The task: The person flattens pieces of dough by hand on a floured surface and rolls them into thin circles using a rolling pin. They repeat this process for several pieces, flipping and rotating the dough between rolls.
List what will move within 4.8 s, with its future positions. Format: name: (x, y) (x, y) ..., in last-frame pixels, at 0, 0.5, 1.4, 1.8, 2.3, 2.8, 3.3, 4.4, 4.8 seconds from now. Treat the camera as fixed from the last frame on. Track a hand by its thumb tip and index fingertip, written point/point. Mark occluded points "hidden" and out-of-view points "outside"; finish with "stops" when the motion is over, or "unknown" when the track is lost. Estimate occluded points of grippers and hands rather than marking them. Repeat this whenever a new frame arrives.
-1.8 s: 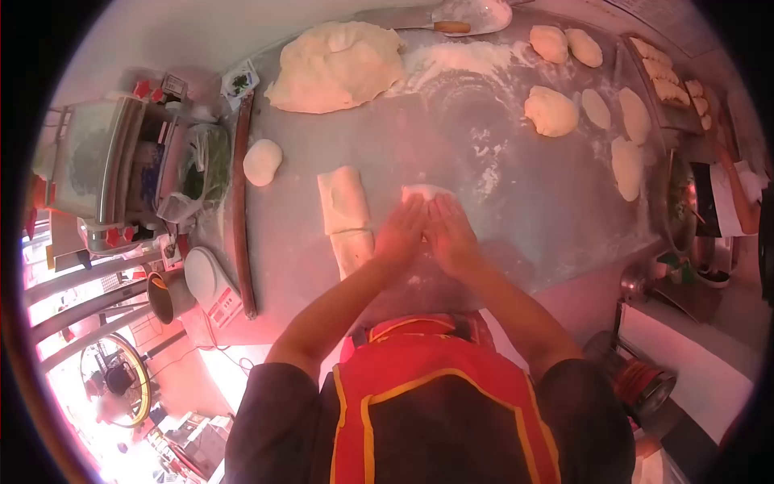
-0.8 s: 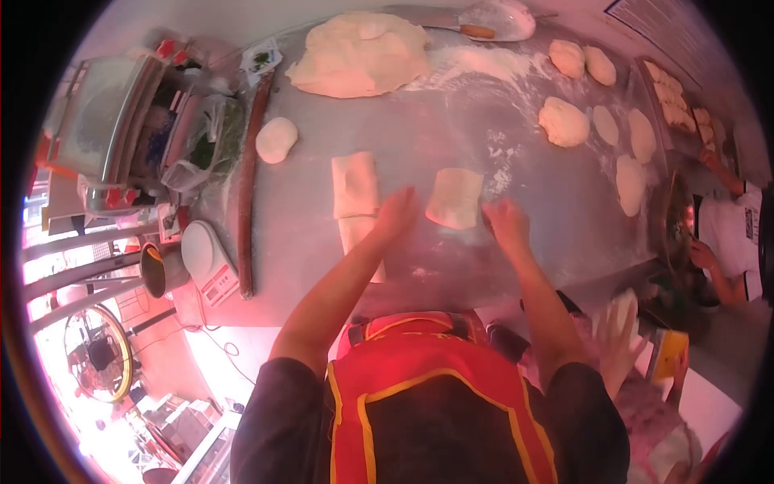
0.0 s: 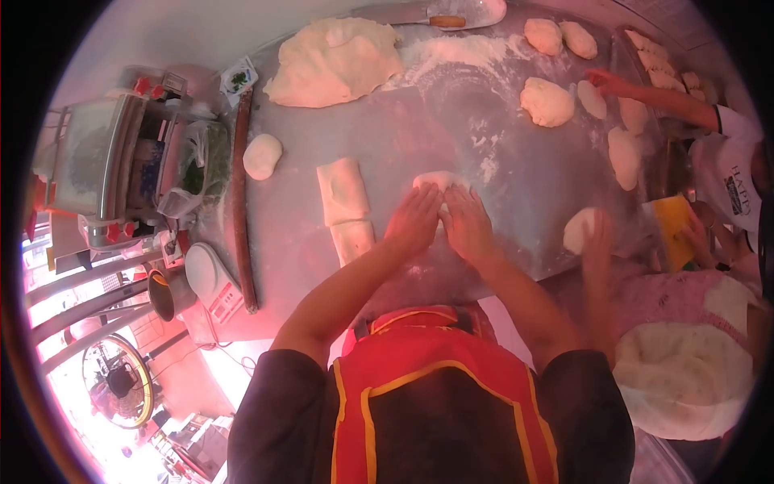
piece of pale dough: (439, 189) (439, 187) (421, 176) (420, 177) (406, 178) (403, 166) (311, 141) stops
piece of pale dough: (342, 191) (342, 191) (342, 191) (342, 191) (342, 191) (342, 191) (345, 189) (408, 184) (409, 181)
left hand: (433, 215)/(442, 192) (430, 200)/(436, 177) (433, 181)/(427, 151) (424, 174)/(412, 147) (391, 173)/(382, 166) (331, 195)/(321, 189) (341, 189)/(326, 189) (412, 186)/(401, 159) (407, 187)/(395, 158)
right hand: (443, 212)/(449, 190) (471, 194)/(448, 196) (469, 142)/(447, 155) (450, 141)/(446, 152) (409, 172)/(415, 144) (396, 189)/(393, 155) (367, 175)/(375, 163) (406, 182)/(416, 152) (403, 200)/(409, 161)

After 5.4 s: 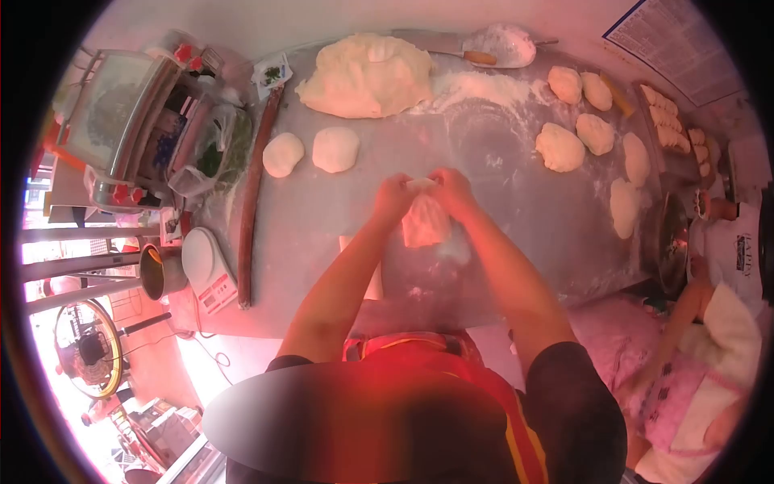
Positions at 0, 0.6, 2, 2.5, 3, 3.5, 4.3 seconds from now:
piece of pale dough: (424, 214) (426, 212) (437, 223) (439, 229) (367, 197) (378, 187) (442, 190)
left hand: (415, 190)/(410, 183) (420, 233)/(424, 212) (428, 252)/(438, 232) (438, 224)/(423, 206) (367, 188)/(358, 185) (383, 183)/(373, 168) (454, 197)/(455, 169)
right hand: (428, 188)/(431, 177) (440, 196)/(445, 180) (446, 243)/(444, 224) (457, 236)/(453, 230) (501, 103)/(512, 92) (480, 188)/(488, 166) (474, 189)/(454, 191)

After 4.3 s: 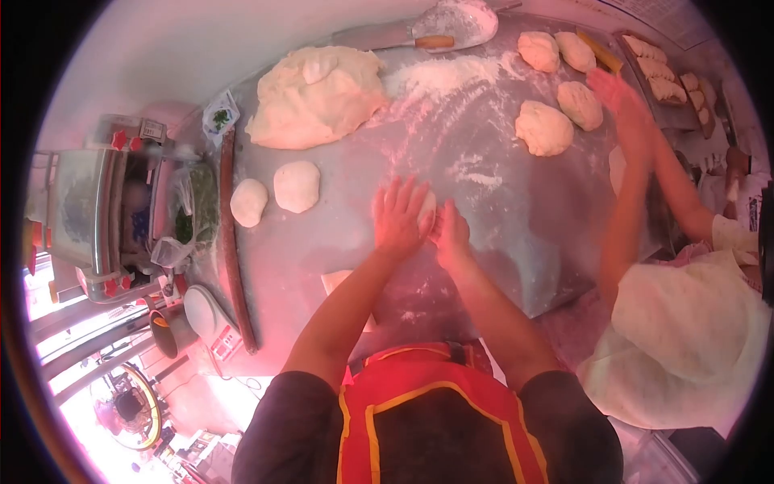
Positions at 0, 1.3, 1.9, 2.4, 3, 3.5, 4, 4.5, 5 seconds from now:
piece of pale dough: (415, 208) (403, 208) (347, 172) stops
piece of pale dough: (345, 294) (345, 294) (347, 300) (355, 298) (417, 198) (419, 253) (420, 247) (408, 243) (427, 257)
left hand: (429, 214)/(425, 183) (383, 223)/(384, 214) (338, 317)/(327, 306) (356, 302)/(347, 290) (409, 232)/(398, 213) (400, 228)/(396, 209) (402, 260)/(400, 237) (350, 274)/(342, 261) (413, 242)/(404, 226)
right hand: (451, 199)/(431, 203) (397, 228)/(394, 200) (398, 125)/(398, 99) (427, 256)/(430, 231) (415, 237)/(416, 208) (421, 231)/(420, 207) (427, 240)/(430, 220) (418, 245)/(431, 234) (431, 234)/(427, 216)

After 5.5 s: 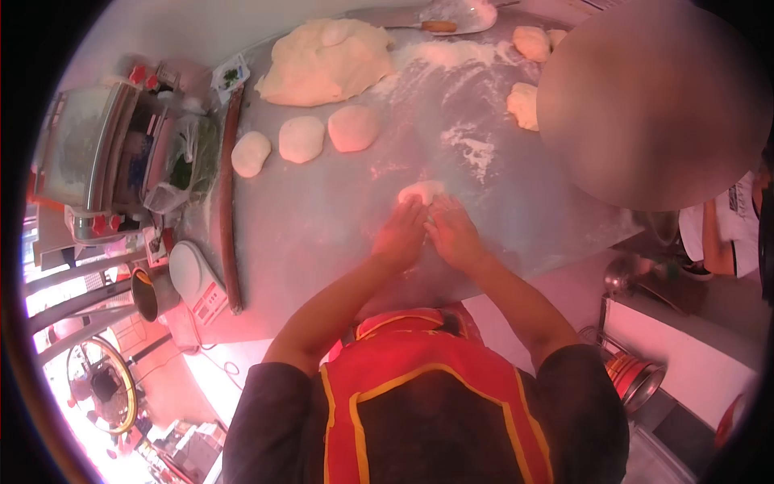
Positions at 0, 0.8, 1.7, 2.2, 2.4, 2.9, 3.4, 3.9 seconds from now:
piece of pale dough: (422, 200) (334, 211) (410, 191) (410, 191) (406, 188) (407, 208) (407, 209) (432, 137)
left hand: (420, 235)/(425, 208) (339, 206)/(322, 203) (423, 197)/(413, 166) (405, 178)/(387, 166) (415, 178)/(397, 171) (384, 208)/(372, 199) (360, 208)/(350, 200) (239, 265)/(219, 262)
right hand: (428, 225)/(431, 204) (402, 206)/(410, 174) (439, 190)/(434, 195) (449, 172)/(450, 167) (423, 172)/(429, 158) (414, 197)/(421, 180) (383, 222)/(380, 193) (404, 129)/(406, 113)

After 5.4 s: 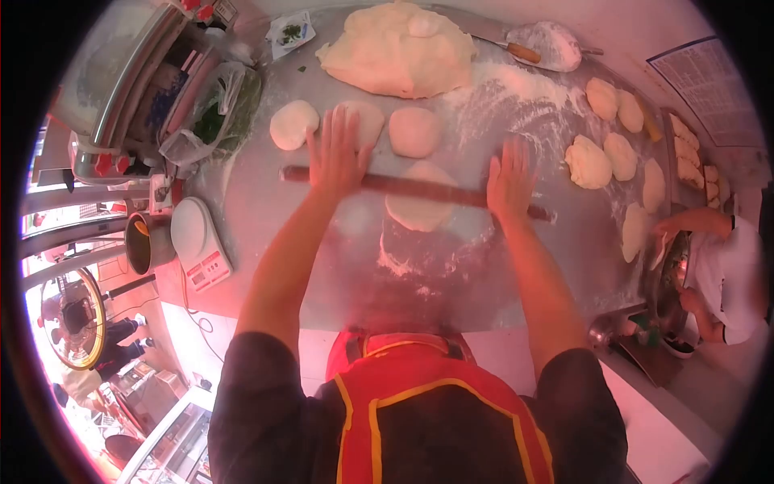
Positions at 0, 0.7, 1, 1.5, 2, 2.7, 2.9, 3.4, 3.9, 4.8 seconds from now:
piece of pale dough: (421, 196) (421, 196) (411, 214) (385, 253) (385, 253) (385, 253) (385, 253) (350, 295) (392, 267) (392, 267)
long wooden rolling pin: (420, 190) (414, 230) (399, 258) (384, 275) (393, 242) (395, 235) (394, 251) (383, 312) (393, 276) (395, 300)
left hand: (365, 148)/(350, 115) (358, 224)/(352, 198) (348, 266)/(351, 251) (344, 275)/(328, 252) (348, 232)/(327, 205) (339, 198)/(319, 171) (342, 228)/(320, 198) (336, 315)/(338, 306) (352, 275)/(332, 249) (349, 299)/(330, 269)
right hand: (493, 163)/(507, 141) (475, 223)/(486, 198) (398, 203)/(402, 183) (457, 271)/(469, 246) (456, 232)/(469, 205) (470, 190)/(483, 163) (465, 221)/(479, 193) (343, 256)/(339, 244) (468, 262)/(475, 238) (469, 303)/(483, 278)

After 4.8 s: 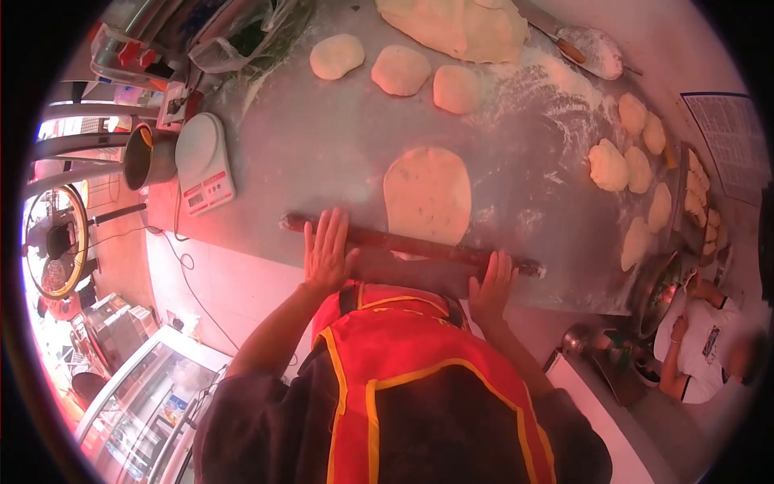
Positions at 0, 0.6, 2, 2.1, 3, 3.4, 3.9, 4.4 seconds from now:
piece of pale dough: (427, 200) (429, 191) (429, 199) (429, 199) (429, 197) (431, 207) (579, 158) (515, 171)
long wooden rolling pin: (415, 246) (417, 219) (422, 200) (416, 232) (327, 174) (270, 150) stops
left hand: (357, 242)/(345, 206) (352, 216)/(358, 202) (364, 182)/(353, 148) (358, 240)/(346, 205) (281, 251)/(272, 241) (347, 203)/(326, 169) (542, 133)/(539, 123) (478, 203)/(488, 196)
right hand: (477, 269)/(497, 247) (464, 172)/(488, 150) (490, 199)/(510, 175) (476, 254)/(496, 231) (465, 177)/(487, 161) (451, 192)/(454, 175) (587, 179)/(584, 164) (541, 212)/(537, 201)

